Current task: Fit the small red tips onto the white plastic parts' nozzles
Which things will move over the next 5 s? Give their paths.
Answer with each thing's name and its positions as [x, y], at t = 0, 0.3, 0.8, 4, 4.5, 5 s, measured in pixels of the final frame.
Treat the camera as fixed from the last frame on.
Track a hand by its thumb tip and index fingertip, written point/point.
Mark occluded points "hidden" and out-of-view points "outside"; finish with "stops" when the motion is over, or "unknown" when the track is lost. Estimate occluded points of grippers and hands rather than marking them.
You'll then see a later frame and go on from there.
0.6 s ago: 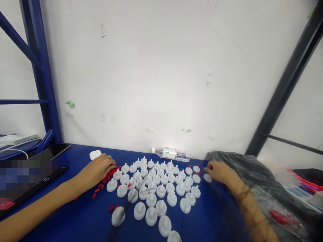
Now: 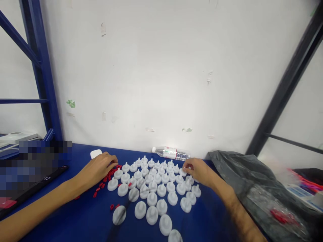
white plastic nozzle part: [183, 172] [180, 157] [151, 182] [138, 190] [139, 189] [140, 188]
left hand: [118, 162]/[116, 165] [122, 160]/[125, 159] [132, 182]/[138, 180] unknown
right hand: [185, 168]/[185, 169] [182, 157]/[180, 156] [144, 190]/[147, 177] [136, 196]/[129, 190] [133, 197]/[134, 179] [135, 194]/[132, 179]

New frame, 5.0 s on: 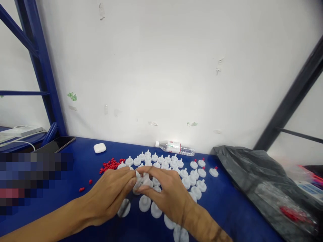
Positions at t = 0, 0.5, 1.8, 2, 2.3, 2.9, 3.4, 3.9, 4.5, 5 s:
white plastic nozzle part: [143, 182] [190, 154] [187, 166] stops
white plastic nozzle part: [194, 174] [194, 174] [193, 173] [195, 165] [187, 158] [157, 176] [152, 184] [150, 185] [148, 179] [145, 181]
small red tip: hidden [185, 150] [189, 161] stops
small red tip: hidden hidden hidden hidden hidden [142, 179] [144, 181] [144, 183] [140, 175] [155, 166]
left hand: [131, 181]/[129, 194] [125, 155]/[124, 158] [117, 153]/[119, 156] [120, 155]/[121, 159] [122, 158]/[122, 161] [139, 179]/[141, 179] [140, 182]/[145, 184] [139, 183]/[144, 185] [134, 178]/[143, 175] [123, 181]/[133, 187]
right hand: [138, 188]/[135, 173] [187, 151]/[187, 150] [194, 171]/[194, 170] [194, 160]/[197, 163] [187, 155]/[189, 156] [145, 186]/[153, 171] [138, 193]/[149, 180] [139, 193]/[148, 182] [144, 184]/[140, 168] [144, 182]/[134, 172]

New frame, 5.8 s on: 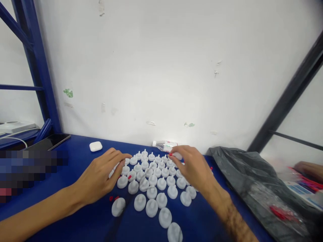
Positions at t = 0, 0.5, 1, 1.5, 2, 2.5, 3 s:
white plastic nozzle part: [177, 156] [193, 170] [190, 173] stops
white plastic nozzle part: [189, 180] [189, 180] [189, 180] [187, 178] [183, 156] [176, 160] [176, 163]
small red tip: [171, 155] [191, 164] hidden hidden hidden hidden hidden
left hand: [124, 163]/[132, 157] [118, 153]/[120, 151] [113, 151]/[116, 154] [111, 155]/[111, 158] [111, 156]/[111, 159] [113, 156]/[111, 161] [112, 159]/[109, 162]
right hand: [171, 157]/[171, 155] [190, 167]/[191, 167] [189, 165]/[190, 166] [188, 179]/[187, 176] [181, 157]/[181, 156] [174, 162]/[173, 159] [172, 164]/[170, 163]

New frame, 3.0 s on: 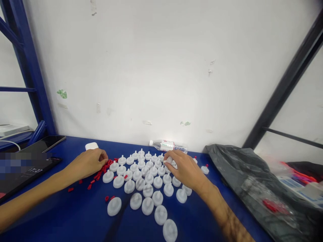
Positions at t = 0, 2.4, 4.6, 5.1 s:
white plastic nozzle part: [170, 161] [142, 183] [136, 185] [135, 185]
right hand: [168, 162]/[166, 161] [131, 193]/[138, 176] [135, 191]/[120, 184] [138, 188]/[119, 184]

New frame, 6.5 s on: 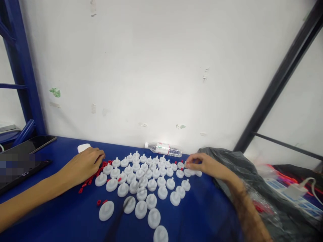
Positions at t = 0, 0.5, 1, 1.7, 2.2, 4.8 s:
white plastic nozzle part: [192, 170] [194, 185] stops
white plastic nozzle part: [186, 185] [186, 185] [185, 176] [158, 168] [139, 181] [134, 192]
small red tip: [184, 154] [190, 166] [197, 180] stops
small red tip: hidden hidden hidden hidden [129, 182] [122, 192]
left hand: [105, 155]/[104, 159] [105, 162]/[103, 164] [107, 161]/[105, 165] [115, 160]/[117, 157] [122, 182]/[131, 180] unknown
right hand: [186, 166]/[188, 168] [195, 186]/[190, 178] [185, 174]/[185, 173] [154, 168]/[154, 164] [130, 187]/[136, 174] [123, 201]/[127, 182]

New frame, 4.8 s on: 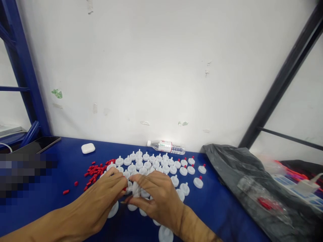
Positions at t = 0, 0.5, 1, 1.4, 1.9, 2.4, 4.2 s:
white plastic nozzle part: [137, 190] [133, 192] [154, 164] [182, 153] [183, 178] stops
small red tip: [125, 190] [135, 178] [145, 166] [177, 151] [184, 171] stops
right hand: [126, 199]/[130, 180] [130, 198]/[128, 180] [151, 171]/[148, 161] [177, 152]/[178, 151] [184, 176]/[185, 176] [181, 166]/[185, 169] [133, 189]/[135, 181]

